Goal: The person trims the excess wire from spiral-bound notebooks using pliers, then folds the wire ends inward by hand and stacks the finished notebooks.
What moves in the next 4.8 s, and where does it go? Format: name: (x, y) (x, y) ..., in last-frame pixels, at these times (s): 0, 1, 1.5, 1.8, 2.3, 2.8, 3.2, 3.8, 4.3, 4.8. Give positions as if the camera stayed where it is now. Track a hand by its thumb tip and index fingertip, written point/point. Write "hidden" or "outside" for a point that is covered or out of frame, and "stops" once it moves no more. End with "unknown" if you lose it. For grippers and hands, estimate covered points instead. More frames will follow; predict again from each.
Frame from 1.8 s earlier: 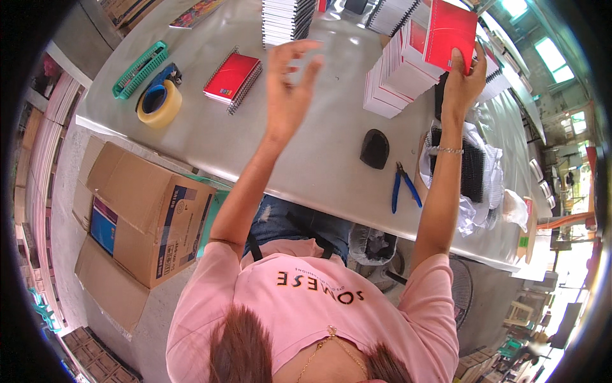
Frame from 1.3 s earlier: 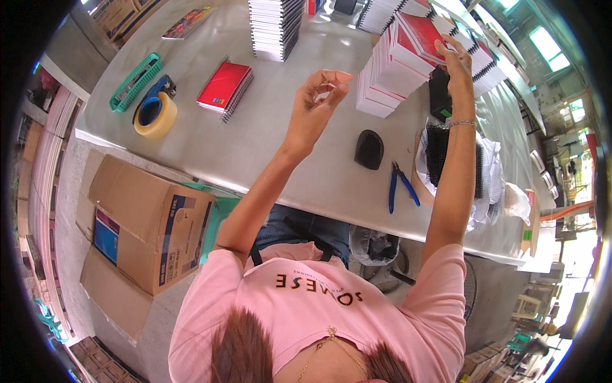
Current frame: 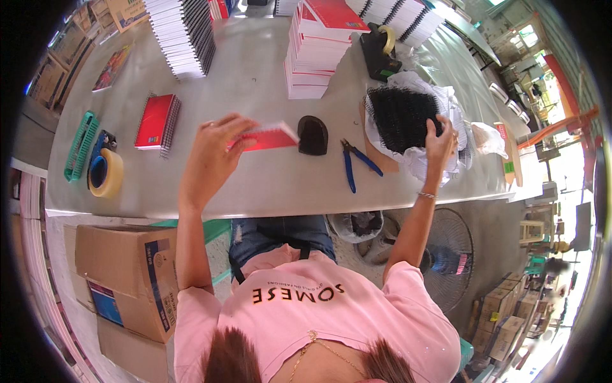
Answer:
red notebook: (265, 139) (253, 158) (253, 157) (255, 156) (253, 156) (253, 155) (251, 155) (256, 158) (252, 164) (249, 167)
black rubber pad: (312, 135) (312, 135) (312, 135) (312, 135) (312, 135) (312, 135) (312, 135) (312, 135) (303, 139) (287, 166)
black spiral wire coil: hidden hidden (309, 156) (311, 158) (309, 160) (296, 157) (288, 151) (289, 163) (300, 184) (298, 188)
left hand: (249, 142)/(252, 130) (282, 162)/(265, 151) (282, 163)/(268, 151) (282, 163)/(269, 152) (282, 164)/(268, 151) (281, 162)/(266, 150) (264, 161)/(258, 143) (264, 163)/(241, 142) (267, 173)/(236, 144) (265, 176)/(235, 146)
right hand: (425, 121)/(434, 117) (419, 126)/(431, 107) (303, 162)/(300, 148) (303, 161)/(301, 150) (301, 164)/(298, 153) (298, 161)/(294, 153) (288, 154)/(291, 146) (284, 163)/(286, 152) (307, 160)/(308, 137) (306, 188)/(292, 169)

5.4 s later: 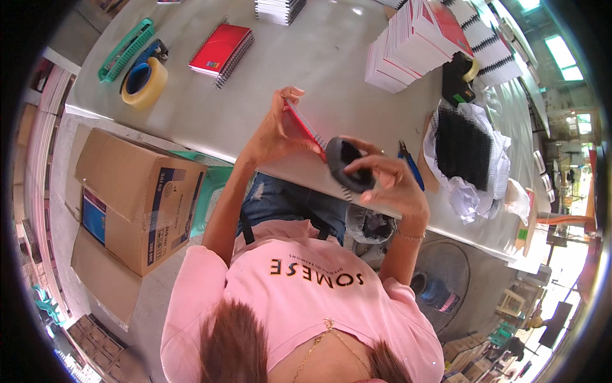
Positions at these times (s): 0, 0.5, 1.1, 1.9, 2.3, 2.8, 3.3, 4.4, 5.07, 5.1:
red notebook: (301, 125) (304, 132) (314, 141) (322, 141) (323, 144) (323, 145) (326, 147) (329, 147) (328, 143) (329, 141)
black rubber pad: (349, 165) (340, 149) (344, 146) (346, 130) (341, 134) (340, 131) (347, 132) (340, 129) (362, 108) (366, 108)
black spiral wire coil: (332, 163) (334, 168) (336, 166) (342, 163) (343, 160) (343, 157) (349, 159) (343, 151) (342, 140) (343, 136)
left hand: (317, 151)/(298, 97) (314, 155)/(305, 95) (324, 164)/(313, 102) (326, 158)/(321, 103) (317, 138)/(321, 106) (318, 135)/(321, 108) (316, 134)/(319, 117) (317, 134)/(324, 108) stops
right hand: (352, 188)/(345, 164) (351, 183)/(344, 160) (350, 178)/(344, 157) (336, 148)/(343, 139) (346, 146)/(341, 136) (352, 141)/(346, 137) (363, 141)/(351, 136) (344, 140)/(341, 136) (358, 120)/(374, 106) (366, 118)/(386, 104)

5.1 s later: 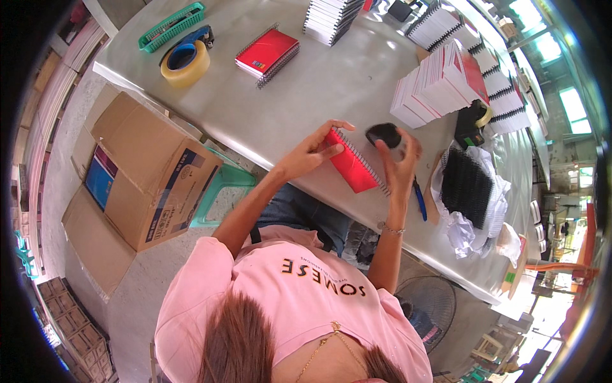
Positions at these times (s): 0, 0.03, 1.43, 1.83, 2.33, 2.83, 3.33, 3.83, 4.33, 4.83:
red notebook: (350, 162) (351, 160) (350, 153) (348, 153) (291, 45) (269, 53) (269, 60) (268, 60) (269, 49) (269, 49)
red notebook: (473, 76) (473, 76) (473, 76) (473, 76) (473, 76) (473, 76) (473, 76) (473, 76) (481, 70) (362, 122)
black rubber pad: (383, 136) (387, 137) (392, 146) stops
blue-handled pliers: (419, 196) (419, 196) (325, 172) (336, 181) (414, 188) stops
black spiral wire coil: (362, 161) (364, 158) (353, 138) (353, 138) (305, 36) hidden hidden hidden hidden hidden
left hand: (341, 148)/(349, 130) (341, 147)/(347, 130) (324, 147)/(329, 139) (325, 147)/(328, 140) (268, 21)/(282, 15) (295, 30)/(298, 38) (300, 38)/(300, 47) (296, 40)/(299, 45) (357, 38)/(365, 33) (350, 114)/(360, 102)
right hand: (378, 146)/(394, 136) (386, 146)/(405, 136) (319, 181)/(329, 157) (345, 171)/(332, 160) (403, 184)/(409, 178) (402, 186)/(409, 178) (405, 185)/(410, 177) (499, 109)/(490, 106) (491, 88)/(488, 90) (473, 183)/(484, 184)

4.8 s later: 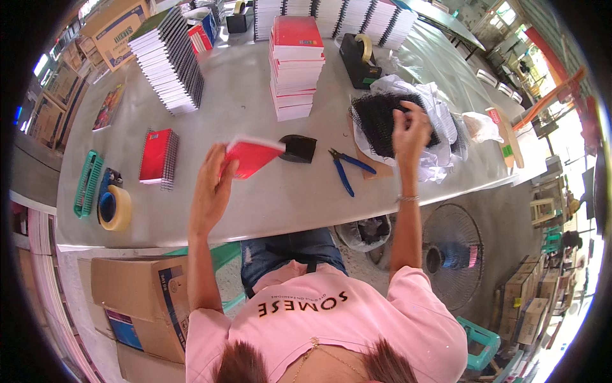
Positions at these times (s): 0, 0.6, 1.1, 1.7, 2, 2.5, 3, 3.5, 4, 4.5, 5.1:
red notebook: (252, 156) (238, 188) (241, 189) (241, 186) (240, 184) (242, 184) (241, 185) (240, 185) (239, 188) (239, 192) (247, 191)
black rubber pad: (297, 148) (297, 148) (297, 148) (297, 148) (297, 148) (297, 148) (297, 148) (297, 148) (297, 148) (292, 161) (297, 179)
black spiral wire coil: hidden hidden hidden (365, 143) (299, 172) (287, 172) (284, 174) (280, 177) (277, 175) (291, 197) (295, 198)
left hand: (235, 162)/(236, 145) (267, 189)/(248, 180) (269, 185)/(250, 181) (270, 185)/(253, 180) (271, 185)/(254, 178) (270, 186)/(256, 178) (270, 187)/(259, 181) (268, 185)/(257, 176) (256, 186)/(228, 169) (256, 198)/(228, 183) (268, 200)/(236, 178)
right hand: (395, 115)/(407, 107) (425, 137)/(429, 134) (428, 140)/(431, 136) (367, 135)/(364, 126) (292, 175)/(293, 165) (287, 177)/(286, 169) (283, 180)/(281, 171) (278, 180)/(278, 176) (280, 171)/(279, 172) (308, 182)/(300, 167) (313, 191)/(305, 182)

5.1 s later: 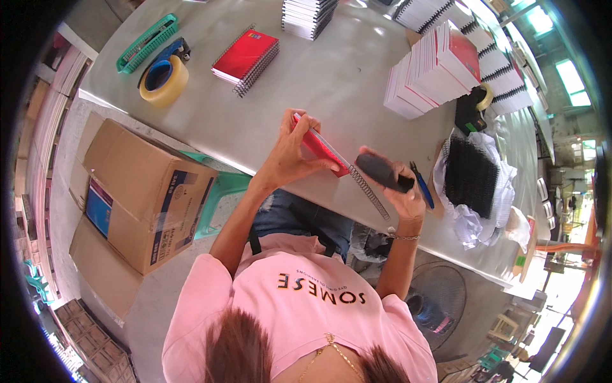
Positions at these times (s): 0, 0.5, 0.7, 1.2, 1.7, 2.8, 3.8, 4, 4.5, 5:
red notebook: (321, 147) (324, 152) (322, 152) (314, 151) (320, 155) (330, 170) (347, 160) stops
black rubber pad: (382, 171) (372, 166) (362, 166) (363, 159) (355, 178) (349, 158) (367, 137) stops
blue-handled pliers: (421, 184) (421, 184) (421, 184) (421, 184) (421, 184) (421, 184) (420, 183) (344, 182) (323, 177) (333, 193)
black spiral wire coil: (363, 185) (358, 181) (351, 182) (338, 177) (343, 190) (344, 183) (358, 157) (360, 155) (359, 148) (359, 149)
left hand: (335, 169)/(319, 129) (334, 169)/(319, 129) (329, 169)/(316, 121) (326, 176)/(318, 121) (325, 175)/(325, 128) (335, 187)/(331, 137) (328, 150)/(330, 138) (325, 148)/(332, 141) (318, 150)/(326, 139) (321, 157)/(325, 145)
right hand: (391, 193)/(385, 178) (375, 193)/(375, 178) (360, 188)/(363, 176) (360, 188)/(360, 174) (361, 197)/(362, 182) (354, 187)/(354, 175) (399, 186)/(420, 171) (340, 192)/(358, 168) (318, 192)/(331, 167) (343, 190)/(334, 176)

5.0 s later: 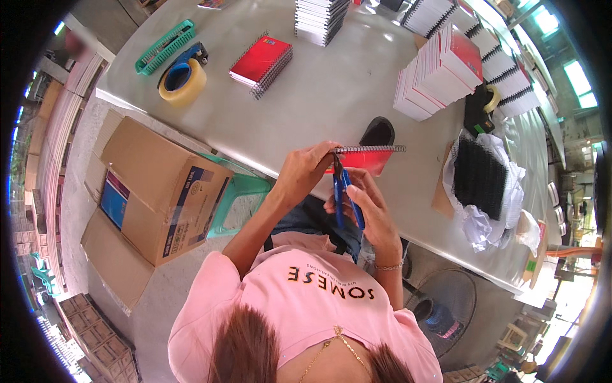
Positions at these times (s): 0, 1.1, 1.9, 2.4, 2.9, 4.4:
red notebook: (362, 160) (262, 57) stops
red notebook: (467, 53) (467, 53) (483, 73) (338, 144) (333, 147) (333, 147)
blue-handled pliers: (344, 190) (431, 185) stops
black spiral wire coil: (370, 148) (248, 49) stops
left hand: (333, 156)/(338, 145) (240, 62)/(234, 61) (375, 80)/(372, 58) (331, 141)/(340, 132) (355, 167)/(341, 142) (356, 163)/(345, 142)
right hand: (354, 187)/(346, 174) (508, 103)/(500, 94) (480, 95)/(485, 89) (497, 206)/(506, 207) (496, 207)/(499, 208) (377, 168)/(387, 159)

